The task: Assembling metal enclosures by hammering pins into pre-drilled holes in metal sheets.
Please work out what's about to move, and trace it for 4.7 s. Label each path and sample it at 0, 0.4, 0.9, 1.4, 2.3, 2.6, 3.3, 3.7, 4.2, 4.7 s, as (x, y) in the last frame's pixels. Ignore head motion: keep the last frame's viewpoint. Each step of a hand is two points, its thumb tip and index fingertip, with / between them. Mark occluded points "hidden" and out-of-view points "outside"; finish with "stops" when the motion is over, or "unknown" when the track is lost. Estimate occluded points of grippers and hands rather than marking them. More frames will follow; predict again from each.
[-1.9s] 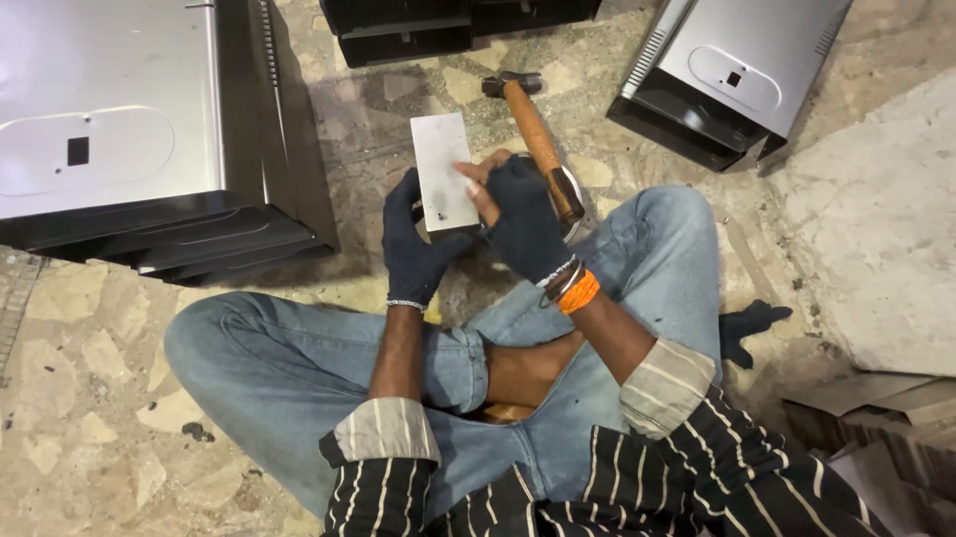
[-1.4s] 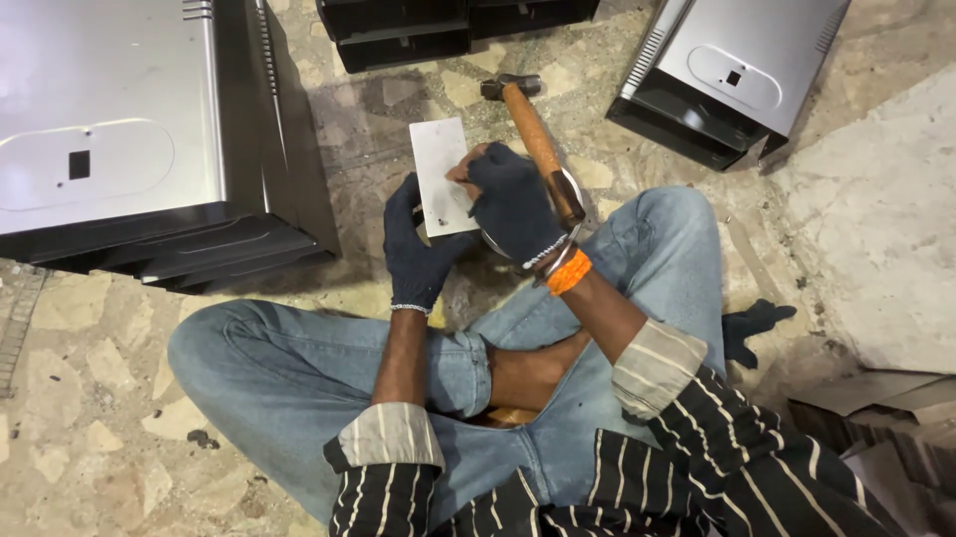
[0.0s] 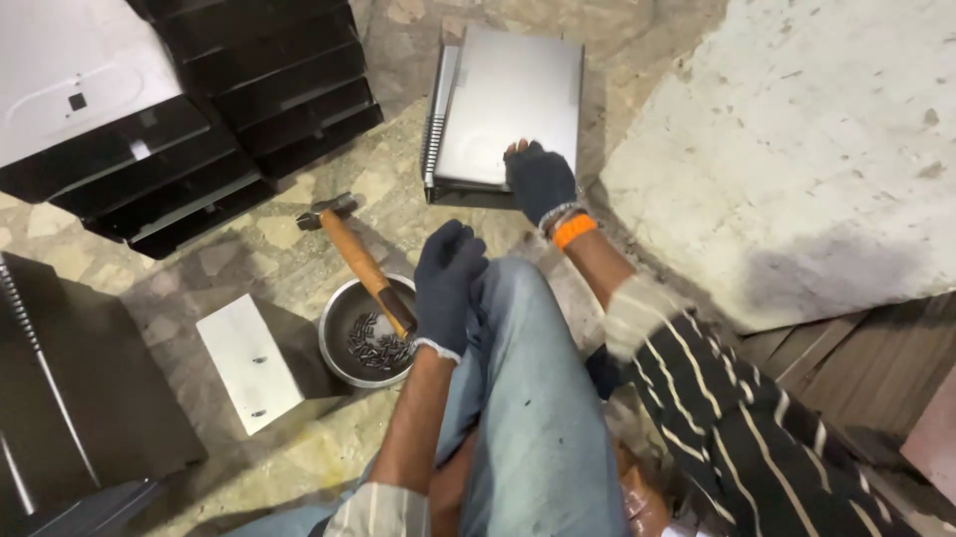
vented sheet-metal cover: (512, 107) (505, 187) (405, 167) (165, 298) (175, 313) (177, 311) (178, 309) stops
left hand: (482, 250)/(466, 227) (507, 235)/(516, 230) (331, 301)/(356, 242) (169, 384)/(178, 368) (176, 394)/(167, 367) (177, 396)/(170, 369) (181, 394)/(185, 377) (177, 394)/(171, 373) (178, 388)/(175, 366) (175, 389)/(173, 364)
right hand: (520, 171)/(515, 152) (538, 258)/(549, 210) (506, 251)/(478, 237) (309, 327)/(319, 256) (303, 343)/(310, 267) (305, 342)/(315, 267) (304, 334)/(310, 267) (307, 331)/(317, 267) (308, 329)/(318, 267) (331, 308)/(335, 266)

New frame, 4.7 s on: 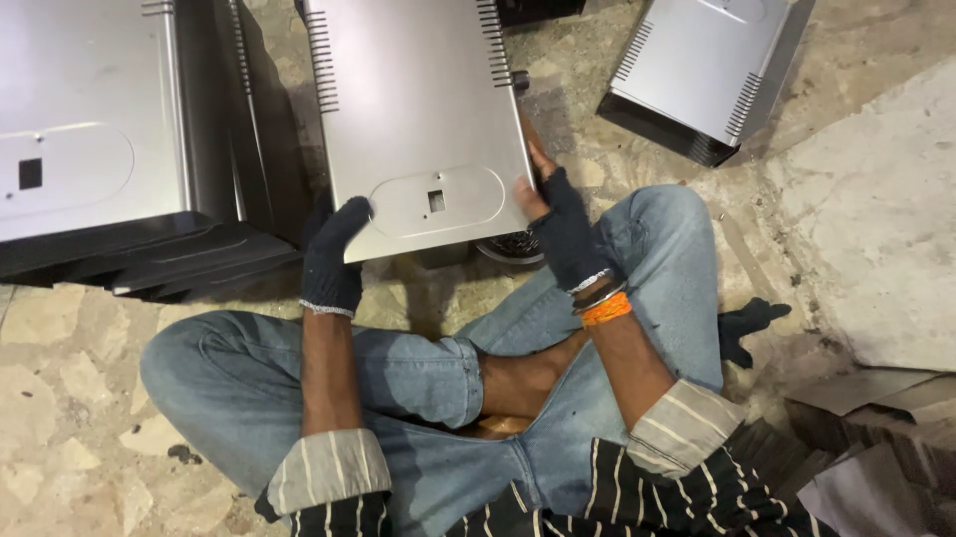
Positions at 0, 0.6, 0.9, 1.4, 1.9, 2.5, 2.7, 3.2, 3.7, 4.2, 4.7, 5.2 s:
wooden-handled hammer: (527, 125) (538, 110) (590, 127) (515, 258) (454, 358) hidden hidden hidden hidden (487, 446) (534, 171) (153, 368)
left hand: (358, 207)/(354, 184) (360, 207)/(352, 180) (366, 214)/(360, 183) (369, 211)/(357, 178) (370, 214)/(358, 183) (370, 215)/(359, 186) (373, 215)/(360, 188) (369, 217)/(358, 191) (378, 218)/(363, 189) (377, 217)/(368, 191) (373, 221)/(364, 197) (375, 216)/(372, 198)
right hand: (518, 187)/(531, 148) (552, 141)/(559, 130) (582, 225)/(593, 184) (505, 262)/(535, 230) (484, 299)/(516, 257) (488, 281)/(522, 218) (540, 239)/(586, 174) (536, 198)/(610, 170) (517, 230)/(568, 213) (501, 281)/(533, 281) (541, 164)/(551, 149) (535, 164)/(525, 161)

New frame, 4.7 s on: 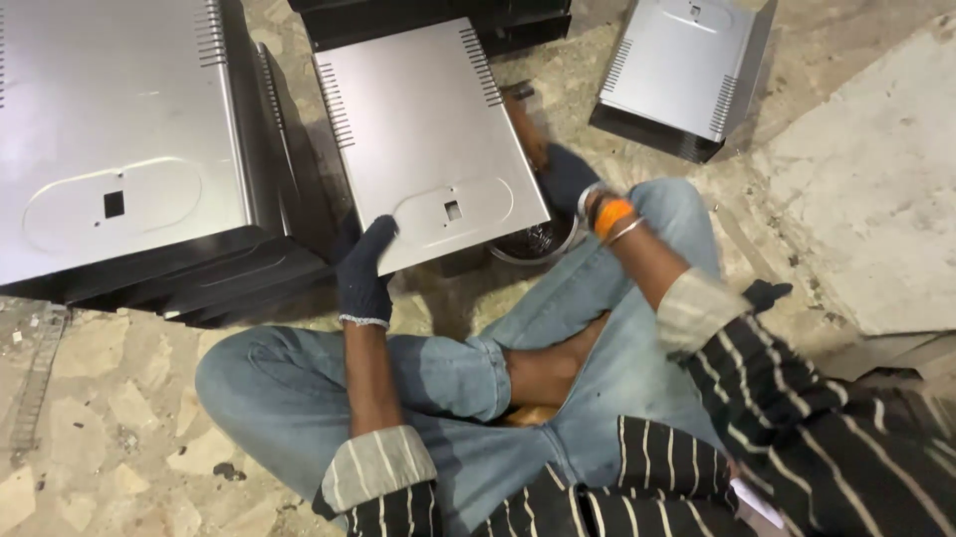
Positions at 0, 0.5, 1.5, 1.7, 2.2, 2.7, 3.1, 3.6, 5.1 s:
vented sheet-metal cover: (426, 142) (430, 139) (65, 52) (46, 102) (41, 106) (65, 145) stops
left hand: (386, 223)/(375, 204) (386, 219)/(382, 205) (256, 98)/(197, 37) (209, 140)/(166, 98) (180, 163)/(148, 123) (274, 204)/(221, 195) (405, 266)/(394, 222) (435, 255)/(410, 217) (474, 240)/(416, 189)
right hand: (536, 166)/(543, 151) (530, 162)/(520, 161) (162, 7)/(182, 13) (155, 73)/(182, 103) (165, 95)/(170, 111) (352, 110)/(364, 120) (496, 238)/(497, 224) (489, 220)/(486, 212) (448, 202)/(451, 199)

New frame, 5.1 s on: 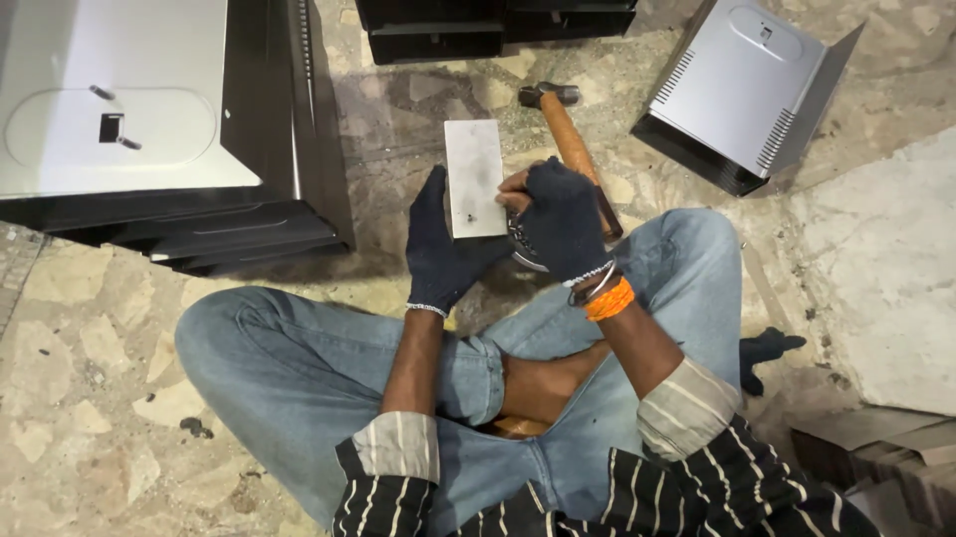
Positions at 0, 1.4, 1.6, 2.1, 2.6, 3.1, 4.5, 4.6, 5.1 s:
vented sheet-metal cover: (738, 87) (738, 87) (749, 102) (724, 135) (720, 82) (528, 80) (479, 125) stops
small metal pin: (499, 194) (603, 202) (603, 202) (603, 202) hidden hidden hidden hidden hidden
left hand: (517, 238)/(467, 175) (762, 253)/(767, 195) (773, 251)/(753, 205) (791, 207)/(782, 184) (678, 95)/(710, 77) (486, 126)/(481, 81) (419, 179)/(409, 149) (420, 180)/(409, 149) (423, 180)/(415, 158)
right hand: (503, 196)/(506, 193) (802, 174)/(842, 173) (797, 180)/(805, 185) (857, 223)/(842, 239) (856, 184)/outside (706, 108)/(693, 71) (563, 218)/(592, 166) stops

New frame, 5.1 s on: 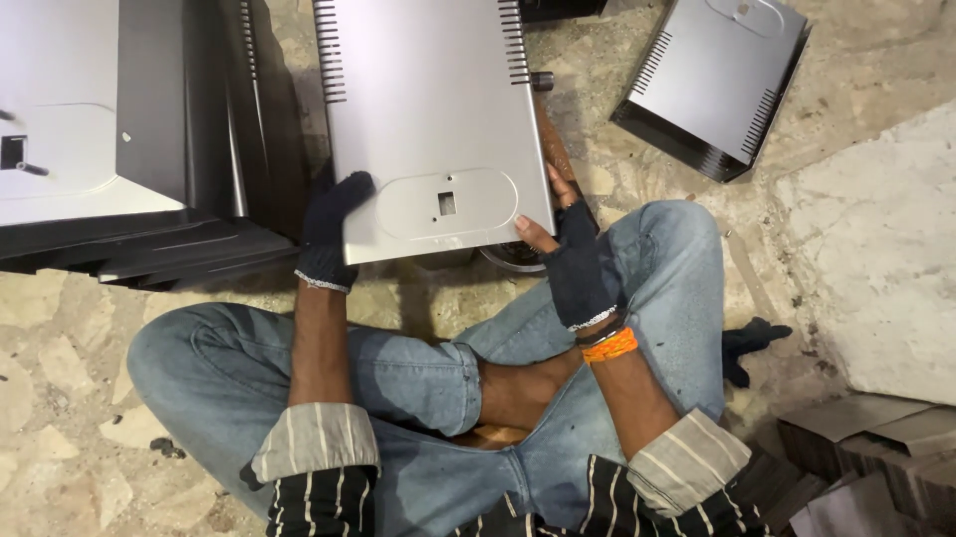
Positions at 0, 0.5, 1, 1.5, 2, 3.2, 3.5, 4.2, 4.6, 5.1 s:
wooden-handled hammer: (553, 143) (553, 143) (553, 144) (598, 92) (542, 279) (551, 264) (534, 240) (655, 228) (543, 269) (537, 163)
vented sheet-metal cover: (433, 119) (432, 118) (432, 123) (430, 118) (420, 117) (423, 122) (423, 122) (427, 133) (416, 129) (424, 134)
left hand: (365, 181)/(358, 157) (359, 186)/(354, 164) (366, 189)/(362, 173) (368, 186)/(361, 169) (366, 191)/(353, 164) (367, 196)/(357, 170) (365, 199)/(360, 172) (372, 206)/(362, 176) (369, 204)/(361, 178) (357, 217)/(362, 201)
right hand: (516, 223)/(543, 166) (518, 220)/(545, 164) (567, 170)/(589, 144) (583, 181)/(610, 131) (503, 305)/(539, 278) (494, 322)/(528, 293) (495, 282)/(549, 248) (546, 262)/(583, 254) (505, 274)/(535, 269) (548, 198)/(552, 176)

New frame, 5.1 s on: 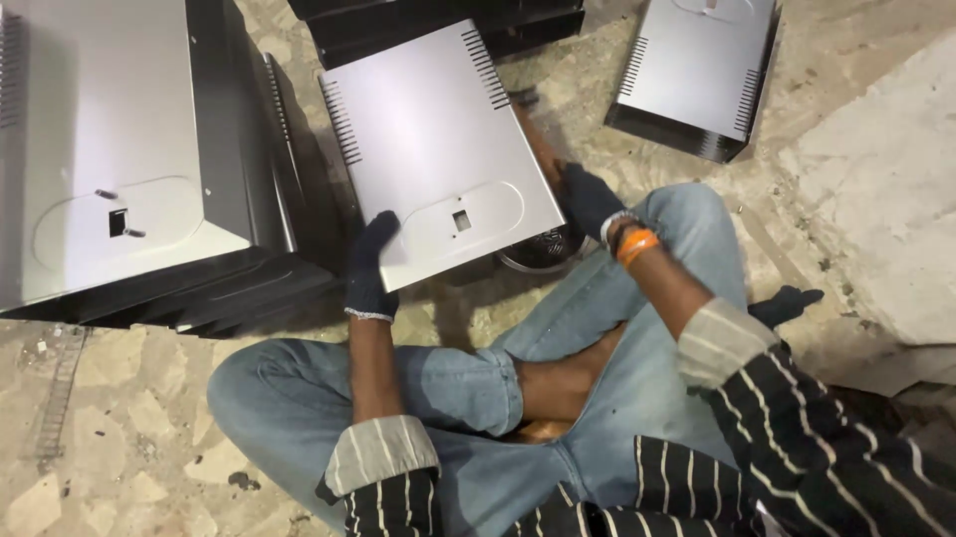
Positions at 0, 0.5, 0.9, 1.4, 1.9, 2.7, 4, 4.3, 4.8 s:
wooden-handled hammer: (541, 152) (535, 149) (529, 146) (521, 142) stops
vented sheet-metal cover: (436, 149) (455, 128) (362, 49) (91, 101) (84, 98) (92, 78) (89, 13) outside outside
stack of sheet-metal covers: (202, 286) (202, 286) (202, 286) (202, 286) (202, 286) (202, 286) (165, 167) (148, 108) (145, 79)
left hand: (386, 226)/(389, 213) (367, 185)/(371, 149) (414, 203)/(371, 136) (60, 200)/(61, 171) (55, 189)/(58, 162) (211, 260)/(211, 239) (329, 211)/(323, 210) (326, 176)/(310, 176) (324, 175)/(294, 162)
right hand: (556, 183)/(557, 164) (541, 187)/(531, 174) (483, 117)/(470, 82) (178, 164)/(219, 82) (166, 176)/(221, 88) (349, 240)/(356, 196) (328, 213)/(337, 202) (323, 163)/(327, 159) (323, 136)/(326, 131)

